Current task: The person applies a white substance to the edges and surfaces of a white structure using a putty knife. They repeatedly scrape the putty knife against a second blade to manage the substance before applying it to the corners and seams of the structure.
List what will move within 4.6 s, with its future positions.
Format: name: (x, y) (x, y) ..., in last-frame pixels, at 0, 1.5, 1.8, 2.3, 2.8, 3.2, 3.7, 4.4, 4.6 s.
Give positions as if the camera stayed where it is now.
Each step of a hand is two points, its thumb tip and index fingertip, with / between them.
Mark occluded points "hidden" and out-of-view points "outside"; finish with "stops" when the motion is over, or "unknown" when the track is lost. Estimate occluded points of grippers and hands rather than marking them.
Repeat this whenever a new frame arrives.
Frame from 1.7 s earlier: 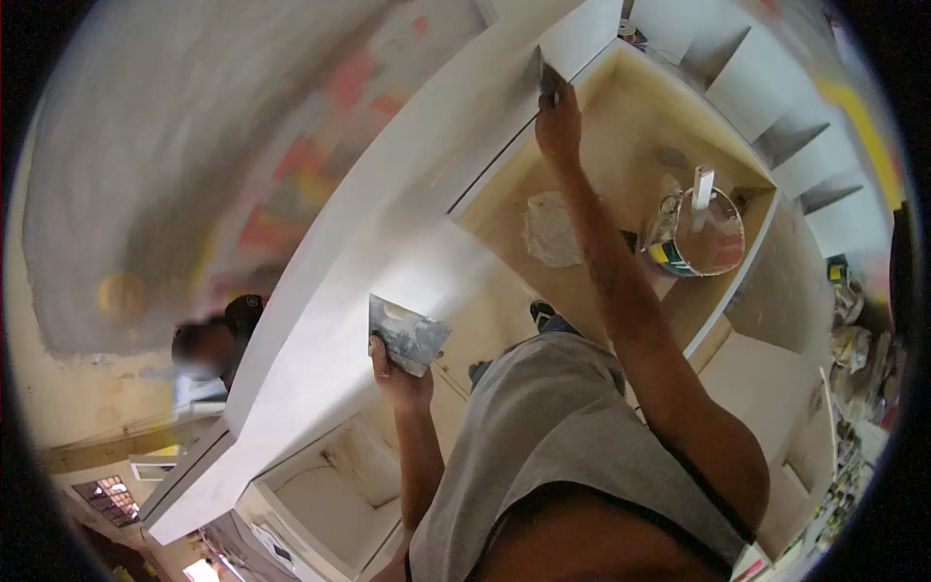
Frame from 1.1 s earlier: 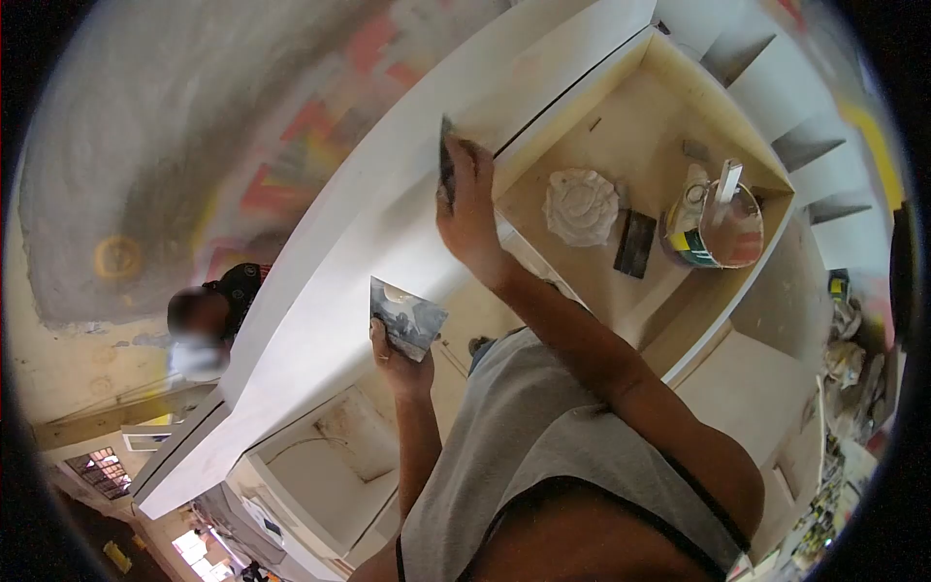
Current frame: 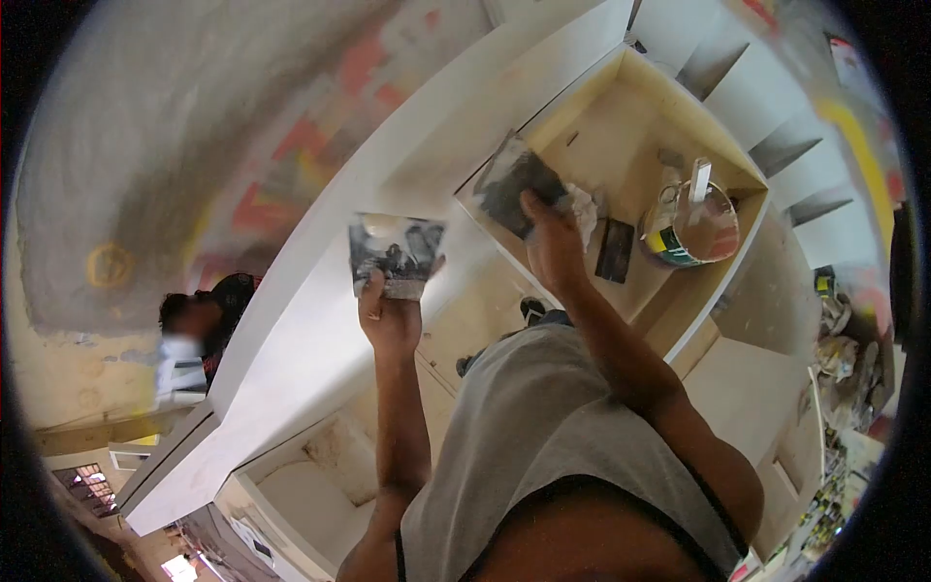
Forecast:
wide putty-stained metal scraper blade: (396, 255) (401, 303) (390, 318) (412, 307) (418, 322) (374, 362) (390, 321) (396, 336) (424, 314)
small dark putty knife blade: (515, 186) (460, 141) (422, 182) (429, 231) (500, 138) (401, 191) (412, 320) (409, 258) (449, 278)
left hand: (372, 269)/(374, 233) (404, 327)/(386, 289) (393, 342)/(376, 304) (381, 313)/(401, 294) (374, 319)/(392, 295) (338, 369)/(353, 345) (372, 323)/(381, 310) (366, 336)/(379, 318) (381, 307)/(398, 286)
right hand: (517, 206)/(512, 178) (458, 163)/(467, 118) (424, 212)/(427, 161) (450, 252)/(425, 217) (501, 158)/(498, 115) (410, 215)/(402, 172) (425, 325)/(388, 318) (445, 273)/(403, 259) (474, 292)/(437, 269)

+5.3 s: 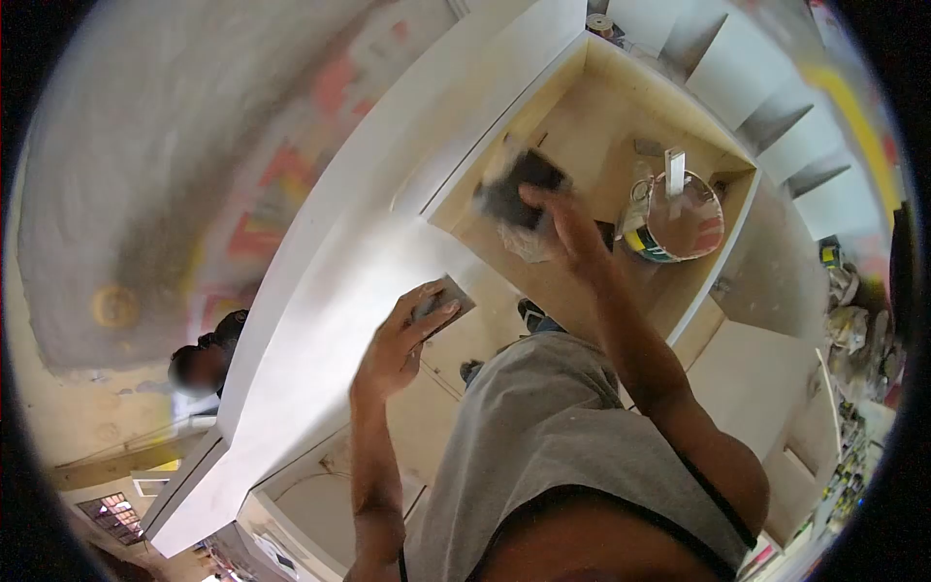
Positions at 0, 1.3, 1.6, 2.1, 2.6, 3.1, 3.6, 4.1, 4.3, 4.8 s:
wide putty-stained metal scraper blade: (441, 306) (394, 330) (375, 339) (389, 330) (385, 301) (427, 285) (408, 316) (390, 327) (375, 344) (402, 316)
small dark putty knife blade: (521, 189) (417, 183) (392, 220) (393, 259) (463, 248) (499, 229) (517, 87) (438, 184) (412, 214) (437, 265)
left hand: (420, 339)/(454, 307) (393, 356)/(384, 316) (379, 368)/(364, 329) (366, 343)/(375, 323) (346, 309)/(367, 282) (407, 312)/(438, 287) (411, 339)/(414, 309) (390, 348)/(380, 315) (373, 368)/(365, 334) (374, 317)/(391, 308)
right hand: (527, 193)/(516, 181) (421, 209)/(418, 163) (398, 245)/(390, 201) (416, 275)/(389, 246) (463, 263)/(455, 236) (510, 243)/(504, 235) (516, 96)/(520, 89) (435, 194)/(439, 173) (406, 228)/(412, 207) (441, 274)/(435, 254)

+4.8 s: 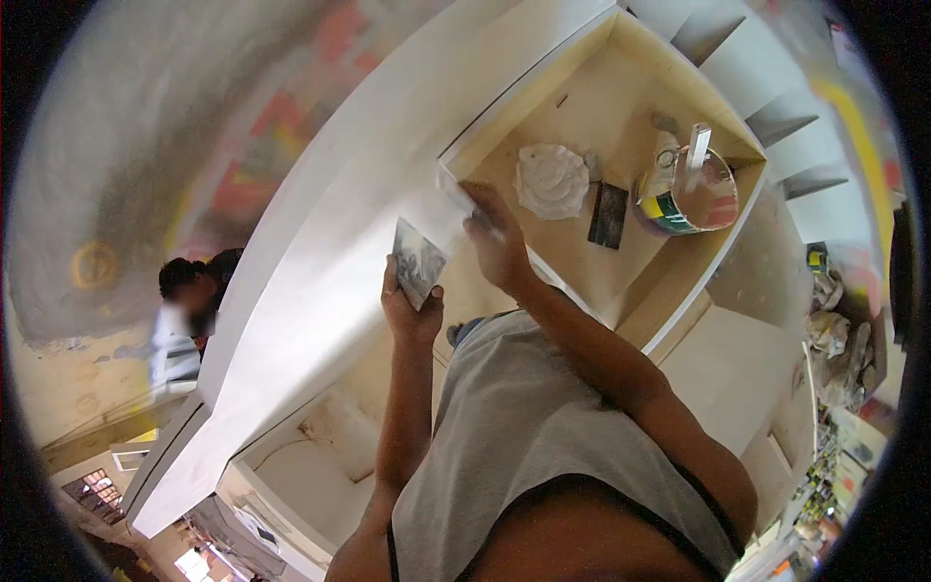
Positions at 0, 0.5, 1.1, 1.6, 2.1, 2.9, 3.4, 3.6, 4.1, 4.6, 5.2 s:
wide putty-stained metal scraper blade: (416, 262) (457, 250) (411, 288) (400, 299) (405, 275) (459, 261) (429, 275) (435, 272) (416, 280) (388, 311) (438, 274)
small dark putty knife blade: (468, 204) (571, 42) (455, 125) (408, 177) (430, 251) (530, 173) (549, 51) (566, 49) (509, 86) (429, 170) (466, 249)
left hand: (384, 261)/(403, 253) (410, 242)/(442, 224) (371, 289)/(395, 271) (361, 304)/(384, 284) (370, 274)/(393, 258) (434, 292)/(470, 261) (433, 282)/(443, 251) (438, 275)/(449, 240) (418, 287)/(423, 256) (389, 325)/(383, 297) (407, 264)/(426, 256)
right hand: (471, 213)/(467, 191) (572, 63)/(571, 32) (459, 145)/(463, 108) (414, 200)/(412, 158) (438, 262)/(415, 241) (536, 194)/(538, 182) (547, 59)/(548, 52) (562, 58)/(560, 56) (501, 98)/(510, 79) (418, 183)/(427, 157) (468, 259)/(448, 233)

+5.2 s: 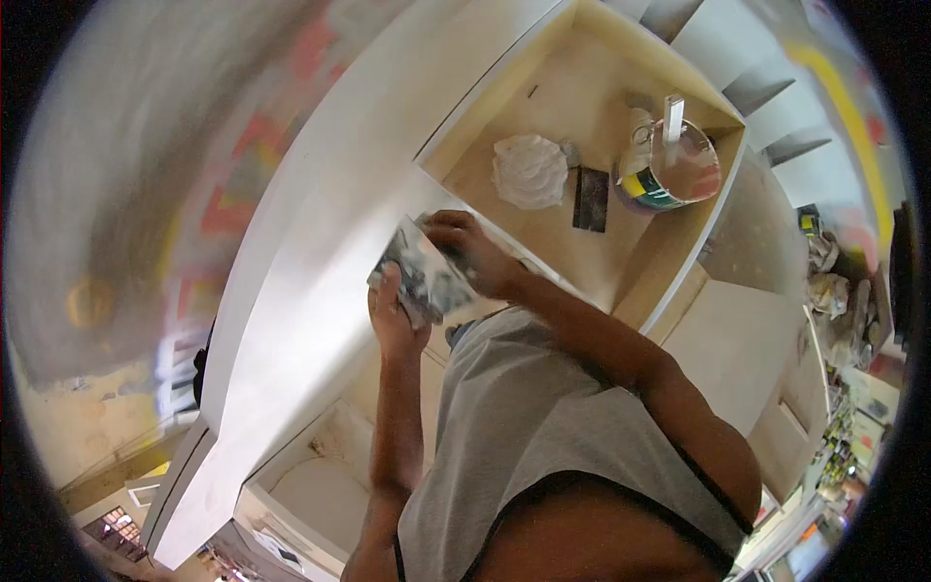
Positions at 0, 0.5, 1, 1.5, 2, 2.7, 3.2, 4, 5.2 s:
wide putty-stained metal scraper blade: (419, 274) (422, 298) (410, 296) (399, 310) (394, 275) (393, 323) (384, 317) (406, 208) (483, 160)
small dark putty knife blade: (445, 246) (520, 31) (439, 120) (402, 168) (430, 290) (497, 36) (384, 170) (526, 175) outside
left hand: (386, 267)/(406, 257) (394, 297)/(396, 286) (379, 297)/(381, 286) (361, 313)/(375, 297) (374, 275)/(391, 263) (359, 323)/(368, 302) (352, 322)/(367, 302) (379, 222)/(389, 189) (483, 171)/(479, 148)
right hand: (449, 256)/(426, 232) (520, 45)/(522, 22) (442, 138)/(447, 104) (411, 188)/(408, 154) (425, 285)/(404, 267) (491, 48)/(502, 28) (391, 194)/(392, 151) (531, 187)/(520, 170) outside

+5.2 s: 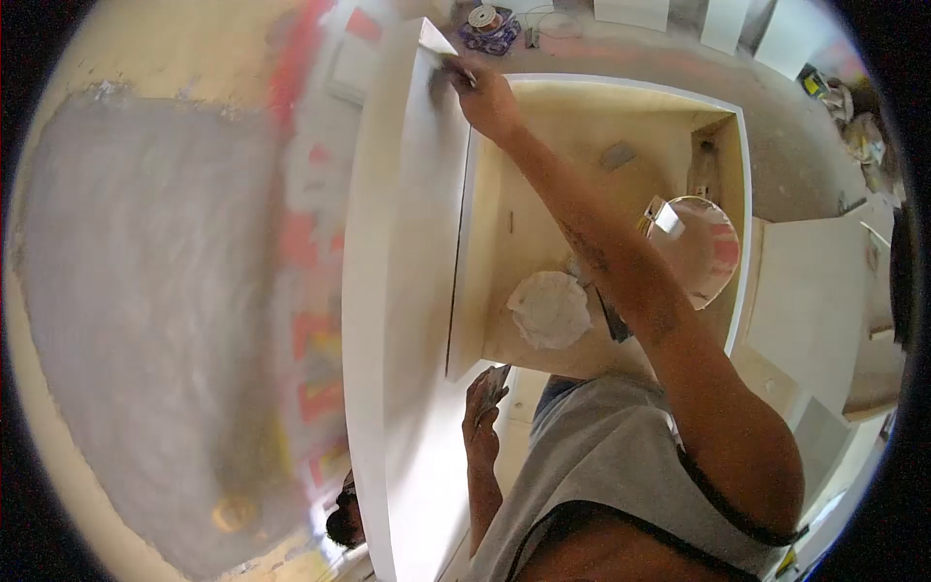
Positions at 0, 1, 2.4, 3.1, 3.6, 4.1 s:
wide putty-stained metal scraper blade: (493, 390) (484, 387) (463, 400) (452, 382) (479, 405) (469, 379)
small dark putty knife blade: (451, 65) (454, 51) (415, 233) (469, 237) (428, 90) (426, 275)
left hand: (497, 405)/(485, 377) (483, 396)/(482, 377) (461, 422)/(452, 388) (406, 380)/(428, 359) (443, 407)/(467, 380) (442, 385)/(456, 365)
right hand: (454, 73)/(453, 57) (458, 60)/(453, 48) (432, 261)/(412, 211) (503, 244)/(451, 243) (443, 111)/(427, 73) (453, 287)/(409, 258)

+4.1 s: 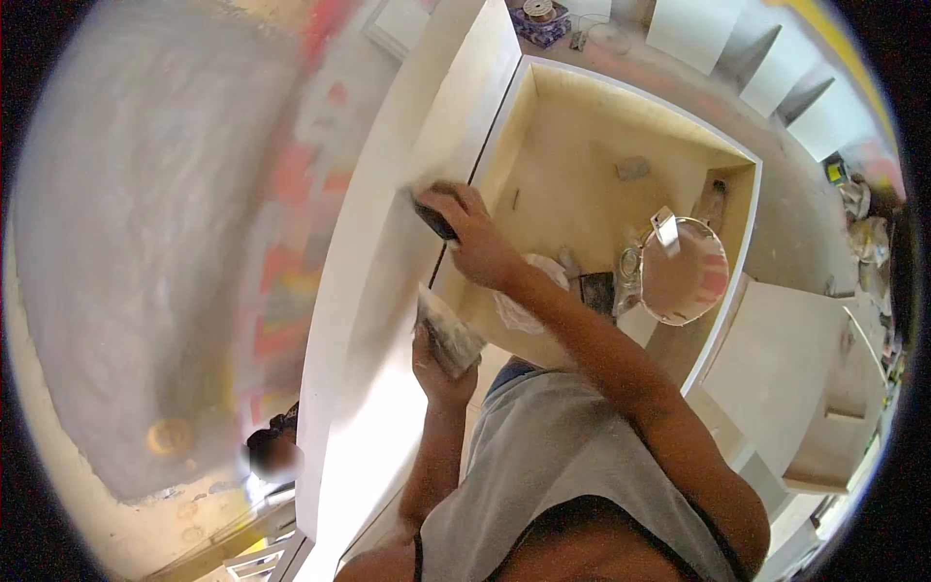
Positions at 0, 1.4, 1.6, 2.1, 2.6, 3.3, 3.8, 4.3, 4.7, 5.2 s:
wide putty-stained metal scraper blade: (447, 332) (432, 330) (429, 334) (411, 348) (366, 293) (450, 307) (427, 325) (421, 335) (438, 328) (420, 345)
small dark putty knife blade: (433, 215) (479, 249) (543, 25) (471, 171) (506, 228) (538, 41) (524, 41) (519, 20) (537, 41) (524, 23)
left hand: (420, 331)/(437, 314) (381, 319)/(410, 296) (376, 332)/(407, 310) (371, 351)/(393, 333) (338, 316)/(351, 284) (446, 327)/(459, 303) (428, 336)/(440, 317) (420, 358)/(429, 332) (433, 341)/(443, 322) (422, 357)/(432, 332)
right hand: (456, 235)/(423, 193) (499, 264)/(470, 237) (544, 47)/(541, 10) (480, 184)/(465, 155) (517, 242)/(503, 228) (532, 53)/(536, 56) (525, 52)/(523, 40) (520, 32)/(523, 18) (538, 48)/(535, 35) (521, 30)/(523, 16)

